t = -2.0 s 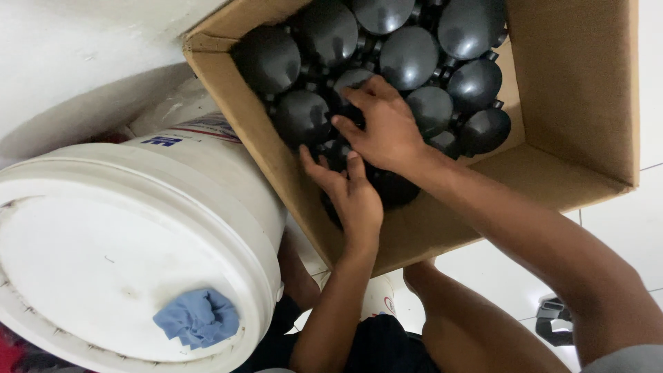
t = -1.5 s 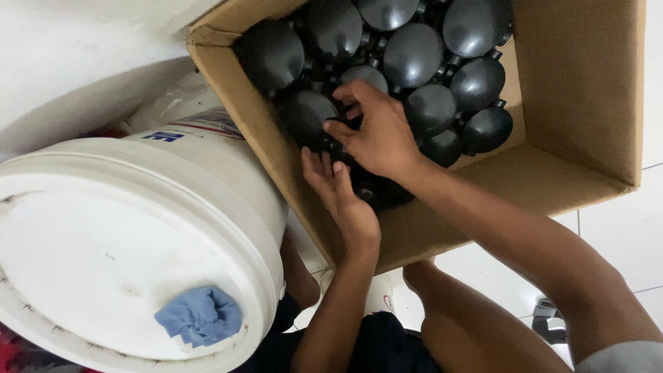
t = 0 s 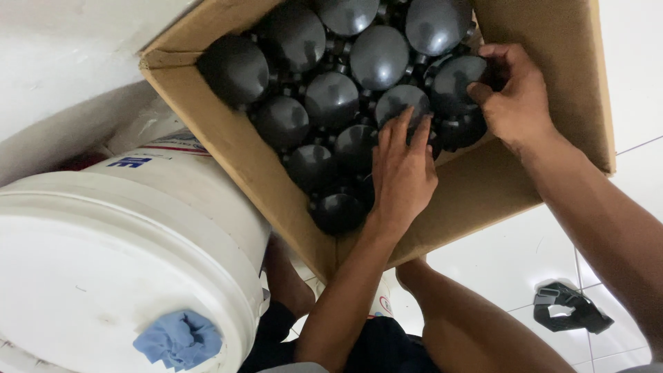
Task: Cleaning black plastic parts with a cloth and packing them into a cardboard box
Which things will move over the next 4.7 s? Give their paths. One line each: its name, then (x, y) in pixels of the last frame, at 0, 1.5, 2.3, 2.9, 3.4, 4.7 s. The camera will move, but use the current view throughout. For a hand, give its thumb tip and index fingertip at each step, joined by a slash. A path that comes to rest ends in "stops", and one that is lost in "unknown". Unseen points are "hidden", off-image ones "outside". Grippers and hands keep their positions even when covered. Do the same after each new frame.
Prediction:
round black plastic part: (460, 85) (468, 86) (473, 92) (472, 94) (477, 89) (478, 84)
left hand: (427, 151)/(427, 116) (418, 166)/(419, 120) (419, 166)/(420, 119) (425, 80)/(453, 43) (441, 76)/(468, 16) (424, 124)/(428, 84)
right hand: (472, 89)/(482, 53) (467, 92)/(492, 77) (479, 92)/(500, 77) (486, 92)/(498, 80) (487, 88)/(501, 76) (474, 85)/(505, 77)

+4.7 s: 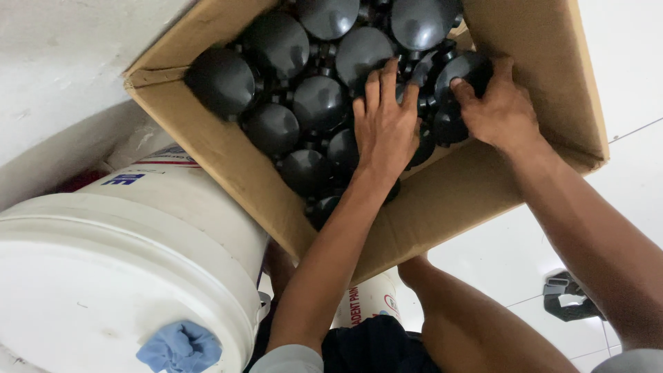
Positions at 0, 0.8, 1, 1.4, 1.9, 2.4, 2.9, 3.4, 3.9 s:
round black plastic part: (463, 80) (463, 75) (463, 73) (463, 74) (463, 72) (464, 77) (458, 67) (453, 72) (452, 72)
left hand: (411, 124)/(411, 84) (415, 120)/(405, 85) (415, 120)/(404, 86) (413, 121)/(403, 87) (414, 120)/(403, 82) (416, 120)/(405, 81) (415, 120)/(403, 80) (409, 120)/(396, 78) (396, 122)/(383, 88)
right hand: (458, 82)/(489, 71) (464, 73)/(490, 73) (465, 72)/(491, 70) (467, 71)/(493, 69) (470, 69)/(493, 66) (449, 82)/(489, 64) (455, 72)/(484, 75) (452, 75)/(480, 65) (450, 82)/(477, 71)

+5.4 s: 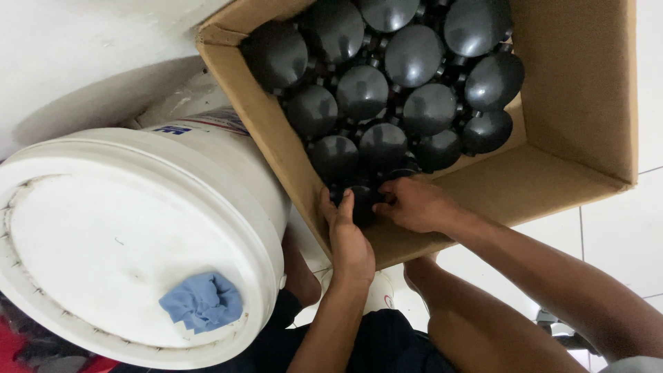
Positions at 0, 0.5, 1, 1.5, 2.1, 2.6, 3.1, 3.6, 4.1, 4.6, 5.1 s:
round black plastic part: (359, 203) (379, 196) (479, 160) (478, 146) (461, 162) (451, 159) stops
left hand: (346, 189)/(319, 184) (348, 200)/(334, 188) (466, 178)/(447, 153) (476, 166)/(462, 138) (447, 183)/(434, 154) (412, 190)/(401, 164) (408, 195)/(397, 170) (409, 195)/(400, 169) (422, 206)/(420, 185) (426, 206)/(420, 182) (430, 209)/(421, 184)
right hand: (377, 204)/(378, 201) (400, 200)/(402, 173) (496, 168)/(512, 175) (493, 153)/(506, 163) (470, 154)/(476, 139) (465, 148)/(464, 131) (465, 156)/(469, 135) (456, 156)/(469, 139) (459, 164)/(471, 149) (451, 157)/(476, 154) (443, 160)/(477, 150)

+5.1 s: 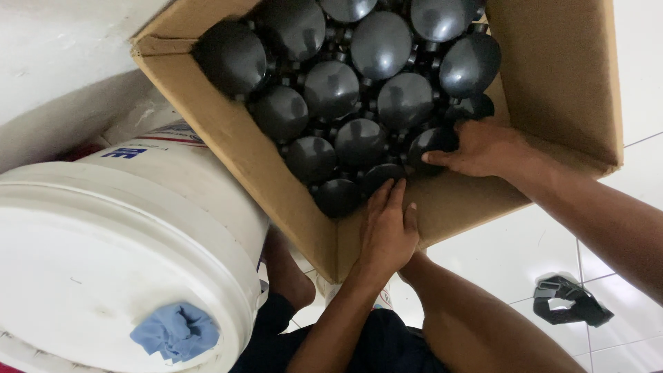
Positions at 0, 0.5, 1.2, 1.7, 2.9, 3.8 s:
round black plastic part: (232, 58) (232, 58) (232, 58) (232, 58) (242, 62) (497, 128)
left hand: (413, 205)/(402, 179) (414, 205)/(403, 178) (414, 207)/(401, 179) (404, 207)/(397, 180) (260, 114)/(242, 101) (488, 162)/(488, 155)
right hand: (423, 152)/(460, 137) (424, 147)/(462, 137) (423, 146)/(453, 139) (437, 147)/(461, 140) (271, 69)/(268, 31) (506, 138)/(518, 102)

